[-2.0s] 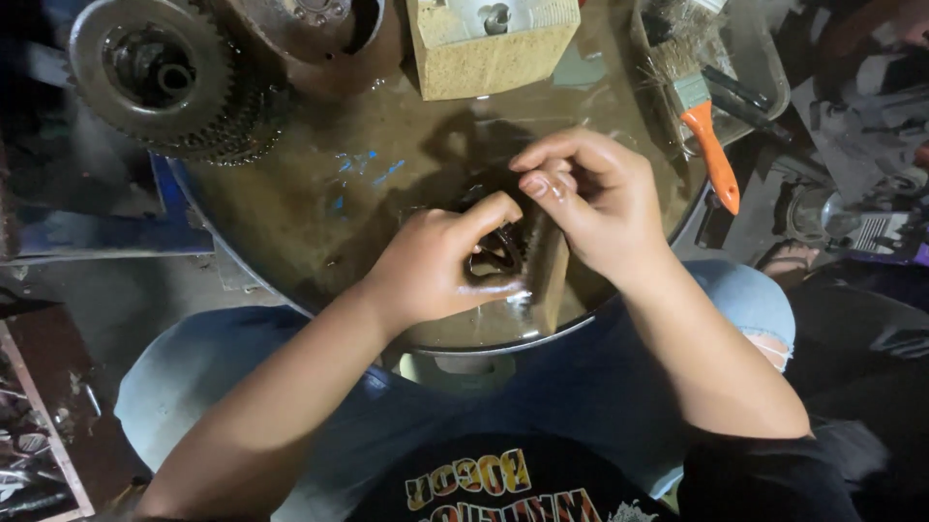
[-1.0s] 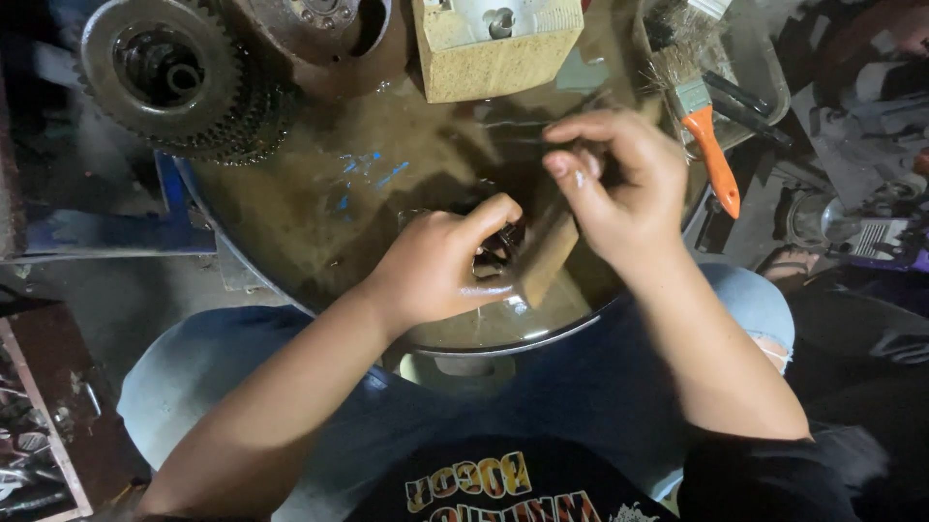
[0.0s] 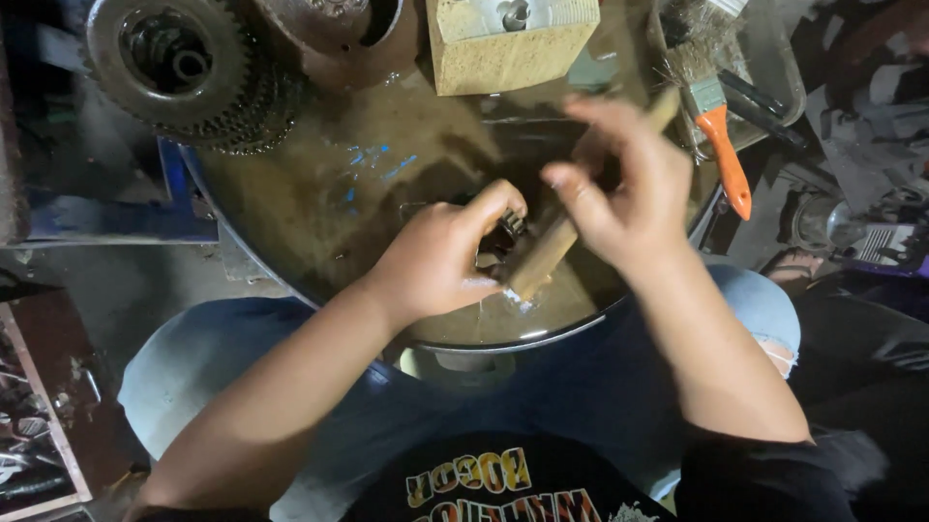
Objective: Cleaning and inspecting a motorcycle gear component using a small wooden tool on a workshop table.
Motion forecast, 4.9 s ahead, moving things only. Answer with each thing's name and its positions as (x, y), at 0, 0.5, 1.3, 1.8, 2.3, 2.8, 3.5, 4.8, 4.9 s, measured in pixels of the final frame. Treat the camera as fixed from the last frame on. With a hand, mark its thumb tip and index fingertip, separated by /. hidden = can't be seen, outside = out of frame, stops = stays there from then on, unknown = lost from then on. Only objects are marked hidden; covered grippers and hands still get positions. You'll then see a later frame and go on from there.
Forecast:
wooden-handled wire brush: (592, 196) (606, 184) (579, 222) (584, 212) (614, 183) (610, 198) (610, 195) (570, 220) (590, 195)
left hand: (539, 294)/(513, 222) (540, 287)/(511, 225) (509, 290)/(519, 214) (514, 286)/(521, 219) (523, 277)/(520, 215) (522, 279)/(523, 216) (525, 285)/(526, 216) (512, 296)/(520, 217) (502, 282)/(525, 210)
right hand: (548, 168)/(571, 109) (563, 145)/(590, 94) (527, 199)/(541, 145) (540, 176)/(556, 127) (574, 139)/(583, 100) (585, 147)/(587, 112) (571, 156)/(579, 125) (532, 167)/(529, 146) (546, 145)/(545, 120)

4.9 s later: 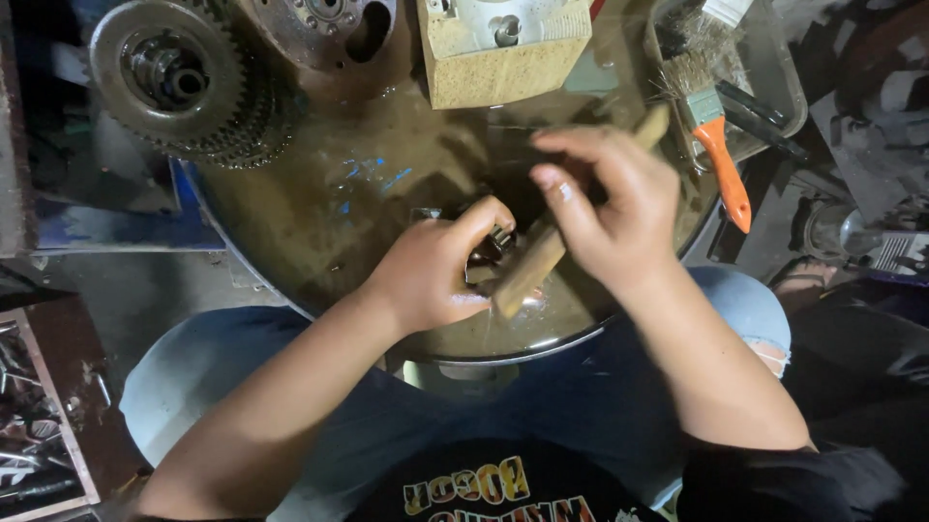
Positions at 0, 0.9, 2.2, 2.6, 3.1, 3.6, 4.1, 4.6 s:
wooden-handled wire brush: (581, 210) (584, 209) (595, 201) (600, 197) (589, 205) (591, 201) (595, 199) (603, 192)
left hand: (497, 295)/(519, 224) (499, 297)/(515, 228) (511, 291)/(514, 222) (510, 286)/(511, 230) (501, 281)/(518, 221) (507, 280)/(509, 227) (519, 284)/(501, 224) (523, 290)/(504, 230)
right hand: (536, 161)/(535, 136) (536, 165)/(534, 139) (558, 159)/(558, 130) (561, 163)/(558, 132) (551, 163)/(546, 138) (558, 150)/(553, 130) (573, 134)/(564, 122) (578, 132)/(576, 112)

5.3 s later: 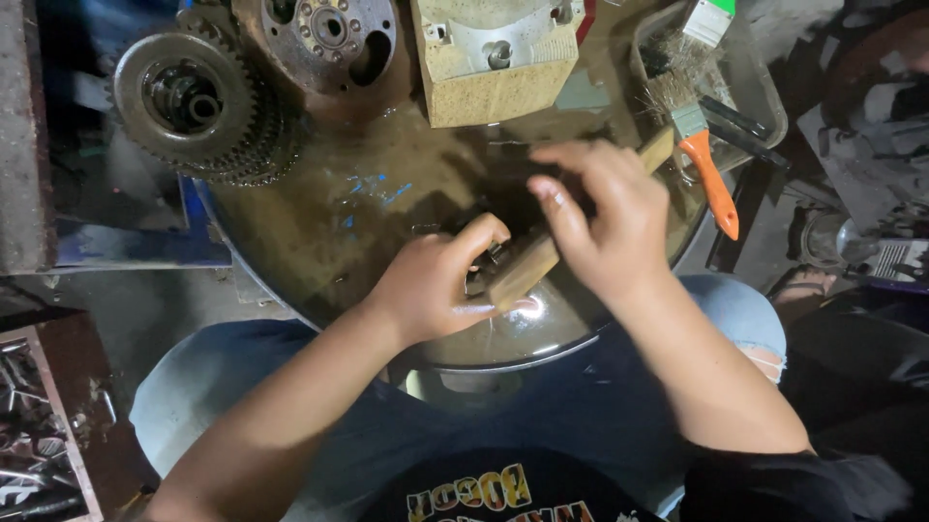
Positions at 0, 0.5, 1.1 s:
wooden-handled wire brush: (582, 219) (587, 225) (568, 236)
right hand: (530, 178)/(533, 153) (530, 195)/(538, 159) (511, 211)/(517, 183)

